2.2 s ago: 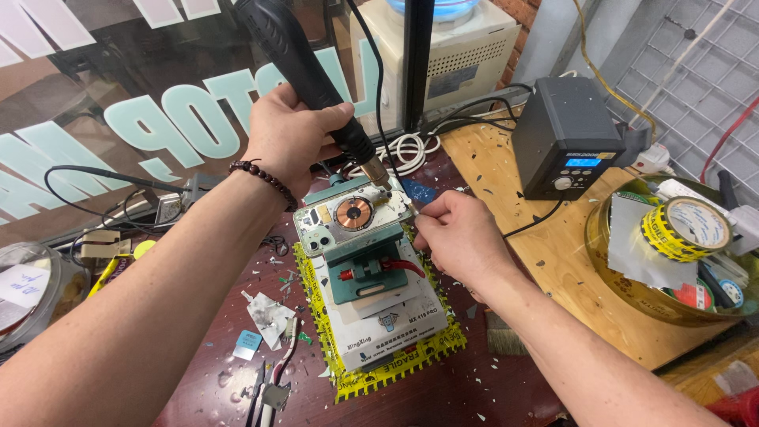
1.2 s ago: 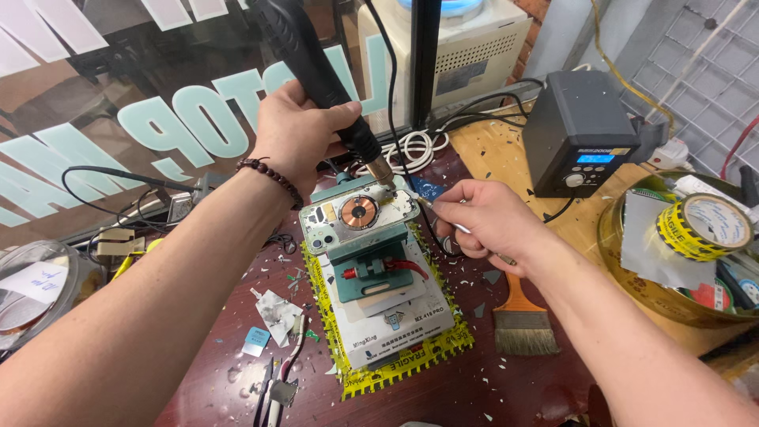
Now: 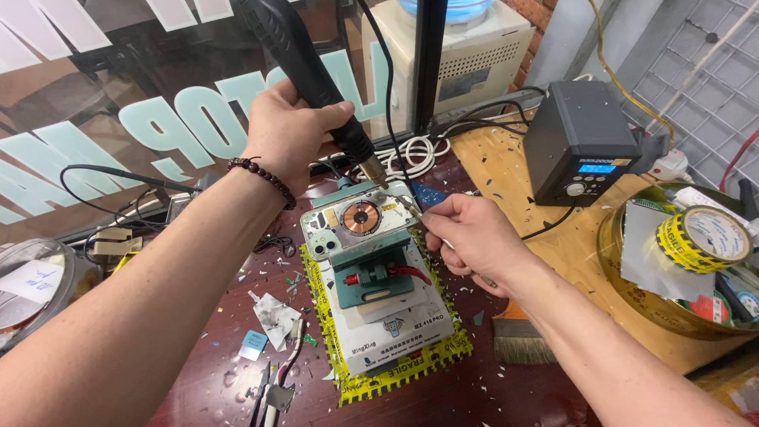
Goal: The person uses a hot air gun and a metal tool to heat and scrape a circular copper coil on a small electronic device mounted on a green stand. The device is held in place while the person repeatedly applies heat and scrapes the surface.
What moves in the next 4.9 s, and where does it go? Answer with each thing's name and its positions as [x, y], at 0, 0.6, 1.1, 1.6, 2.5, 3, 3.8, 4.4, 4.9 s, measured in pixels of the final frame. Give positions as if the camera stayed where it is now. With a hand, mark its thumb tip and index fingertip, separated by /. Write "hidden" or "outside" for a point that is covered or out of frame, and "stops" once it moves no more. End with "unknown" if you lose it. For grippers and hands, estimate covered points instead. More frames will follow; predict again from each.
black hot air gun: [314, 83] [309, 88] [320, 92] [323, 93] [347, 76] [343, 76] [325, 83] stops
thin metal scraping tool: [421, 218] [421, 223] [419, 222] [418, 222] [426, 222] [442, 245] [422, 216] [420, 217] [422, 205]
left hand: [350, 105]/[340, 92] [344, 108]/[333, 98] [351, 113]/[342, 103] [355, 114]/[345, 101] [377, 100]/[366, 84] [375, 101]/[365, 87] [358, 108]/[349, 94] [350, 108]/[338, 94] [352, 110]/[341, 96]
right hand: [429, 218]/[430, 226] [429, 231]/[435, 237] [423, 228]/[432, 232] [419, 226]/[428, 234] [426, 226]/[427, 241] [431, 224]/[437, 241] [427, 221]/[434, 231] [425, 223]/[437, 234] [429, 212]/[437, 211]

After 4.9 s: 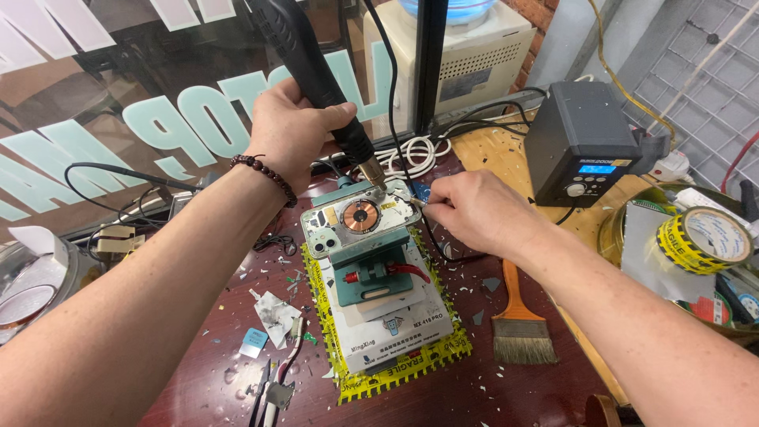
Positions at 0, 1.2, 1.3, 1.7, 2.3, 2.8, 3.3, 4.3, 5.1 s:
black hot air gun: [320, 85] [321, 84] [322, 84] [317, 80] [310, 83] [308, 84] [303, 73] [313, 83] [329, 86]
thin metal scraping tool: [421, 204] [419, 206] [420, 208] [425, 210] [412, 211] [406, 209] [425, 193] [432, 194] [423, 214]
left hand: [352, 108]/[341, 94] [351, 104]/[342, 91] [352, 105]/[343, 93] [349, 100]/[338, 87] [343, 102]/[335, 88] [339, 103]/[331, 92] [335, 90]/[322, 76] [344, 100]/[333, 87] [361, 105]/[349, 93]
right hand: [428, 211]/[436, 209] [430, 216]/[427, 211] [432, 218]/[431, 212] [433, 209]/[430, 211] [425, 216]/[422, 213] [416, 214]/[413, 210] [430, 200]/[430, 200] [433, 200]/[435, 198] [433, 231]/[433, 227]

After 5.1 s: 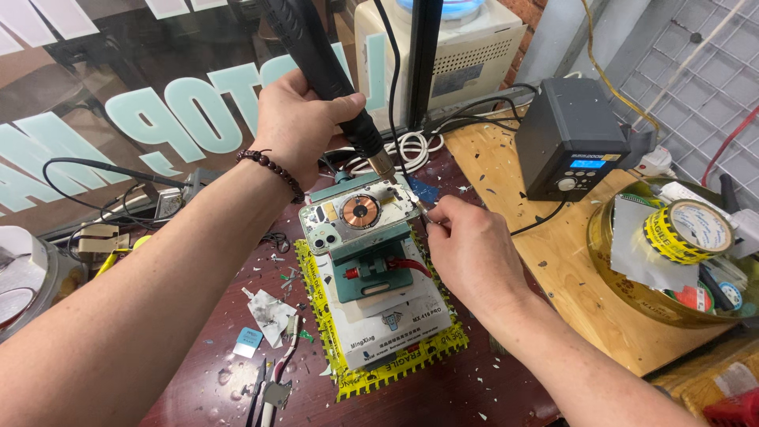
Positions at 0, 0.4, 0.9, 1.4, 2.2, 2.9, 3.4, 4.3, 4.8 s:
black hot air gun: [328, 78] [333, 80] [331, 81] [331, 83] [330, 79] [343, 75] [277, 56] [334, 70] [336, 72]
thin metal scraping tool: [423, 209] [449, 203] [432, 211] [439, 209] [441, 216] [432, 216] [437, 202] [430, 198] [421, 193]
left hand: [362, 98]/[349, 85] [365, 101]/[352, 90] [364, 102]/[351, 91] [363, 105]/[351, 94] [362, 97]/[351, 86] [377, 95]/[364, 80] [309, 76]/[297, 67] [365, 88]/[354, 79] [368, 91]/[356, 82]
right hand: [434, 226]/[433, 222] [455, 214]/[456, 205] [440, 223]/[437, 220] [444, 218]/[446, 213] [446, 223]/[443, 223] [438, 219]/[434, 222] [447, 213]/[444, 212] [446, 216]/[438, 205] [442, 214]/[425, 204]

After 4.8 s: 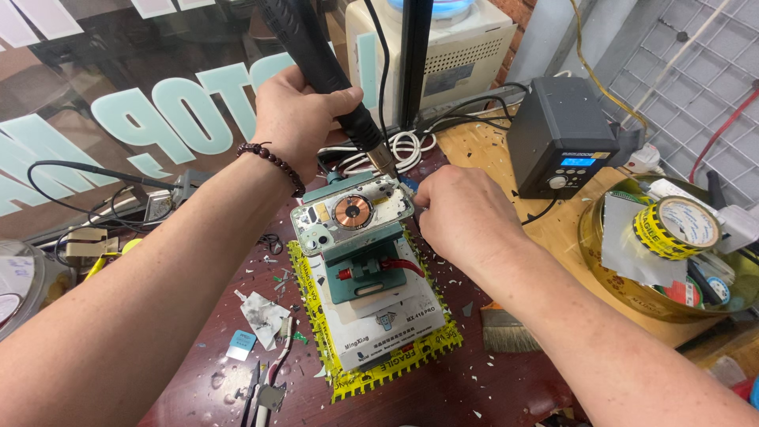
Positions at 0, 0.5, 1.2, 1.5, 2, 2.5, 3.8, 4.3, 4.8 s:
black hot air gun: [325, 72] [327, 74] [319, 76] [320, 74] [321, 75] [318, 75] [306, 68] [312, 75] [316, 74]
thin metal scraping tool: [413, 193] [409, 192] [415, 202] [414, 200] [415, 203] [417, 203] [398, 202] [412, 204] [409, 199]
left hand: [358, 91]/[345, 82] [361, 93]/[349, 84] [353, 93]/[341, 85] [353, 93]/[340, 84] [354, 94]/[341, 83] [349, 92]/[337, 84] [341, 86]/[329, 78] [345, 91]/[333, 83] [349, 90]/[337, 82]
right hand: [434, 214]/[417, 204] [431, 215]/[417, 208] [430, 213]/[425, 206] [428, 213]/[423, 208] [425, 212]/[422, 205] [429, 215]/[424, 205] [411, 216]/[407, 209] [424, 215]/[420, 209] [420, 209]/[418, 204]

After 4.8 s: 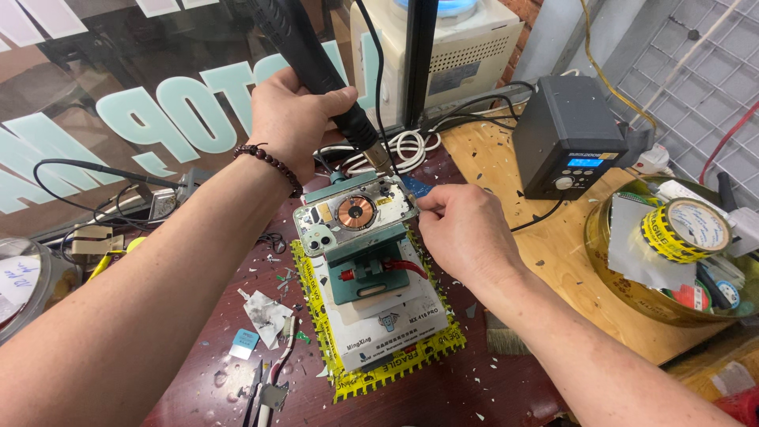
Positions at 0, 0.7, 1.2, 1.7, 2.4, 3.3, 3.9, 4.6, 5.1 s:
black hot air gun: [319, 74] [319, 76] [316, 69] [282, 68] [318, 71] [321, 76] [309, 74] stops
thin metal scraping tool: [413, 199] [415, 201] [438, 212] [416, 197] [417, 196] [419, 187] [440, 181] [418, 196] [410, 190]
left hand: [352, 90]/[340, 82] [352, 93]/[338, 84] [351, 88]/[338, 78] [320, 83]/[308, 71] [352, 89]/[339, 79] [352, 92]/[340, 84] [341, 92]/[328, 80] [343, 93]/[331, 86] [340, 95]/[327, 89]
right hand: [424, 210]/[422, 205] [425, 211]/[421, 204] [431, 204]/[424, 200] [427, 207]/[425, 199] [426, 209]/[425, 200] [437, 195]/[432, 188] [447, 188]/[442, 183] [431, 208]/[422, 198] [427, 200]/[417, 195]

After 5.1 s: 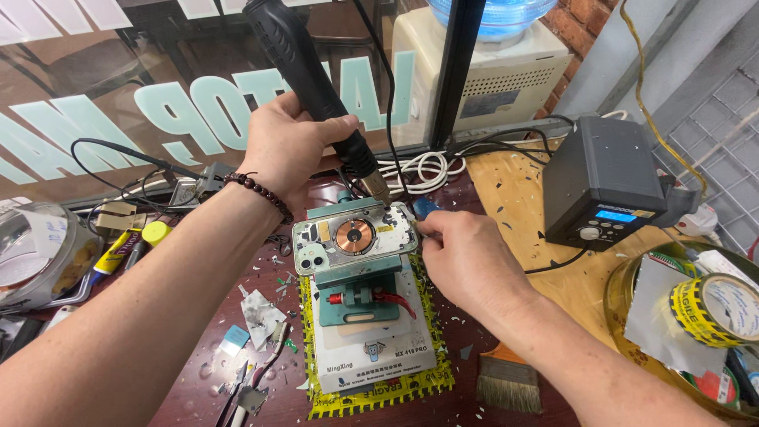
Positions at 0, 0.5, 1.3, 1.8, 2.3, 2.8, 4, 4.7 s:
black hot air gun: [320, 97] [316, 103] [319, 101] [304, 91] [289, 77] [305, 77] [339, 89] [337, 85]
thin metal scraping tool: [414, 223] [418, 213] [420, 205] [442, 183] [437, 169] [439, 184] [404, 217] [403, 215]
left hand: [353, 120]/[342, 111] [352, 125]/[340, 117] [352, 123]/[340, 115] [337, 111]/[325, 101] [322, 94]/[309, 84] [337, 98]/[324, 88] [369, 110]/[359, 104] [368, 105]/[358, 98]
right hand: [429, 237]/[420, 229] [444, 228]/[432, 219] [443, 212]/[426, 206] [440, 193]/[438, 192] [429, 196]/[431, 188] [446, 197]/[445, 214] [415, 240]/[405, 226] [416, 233]/[408, 221]

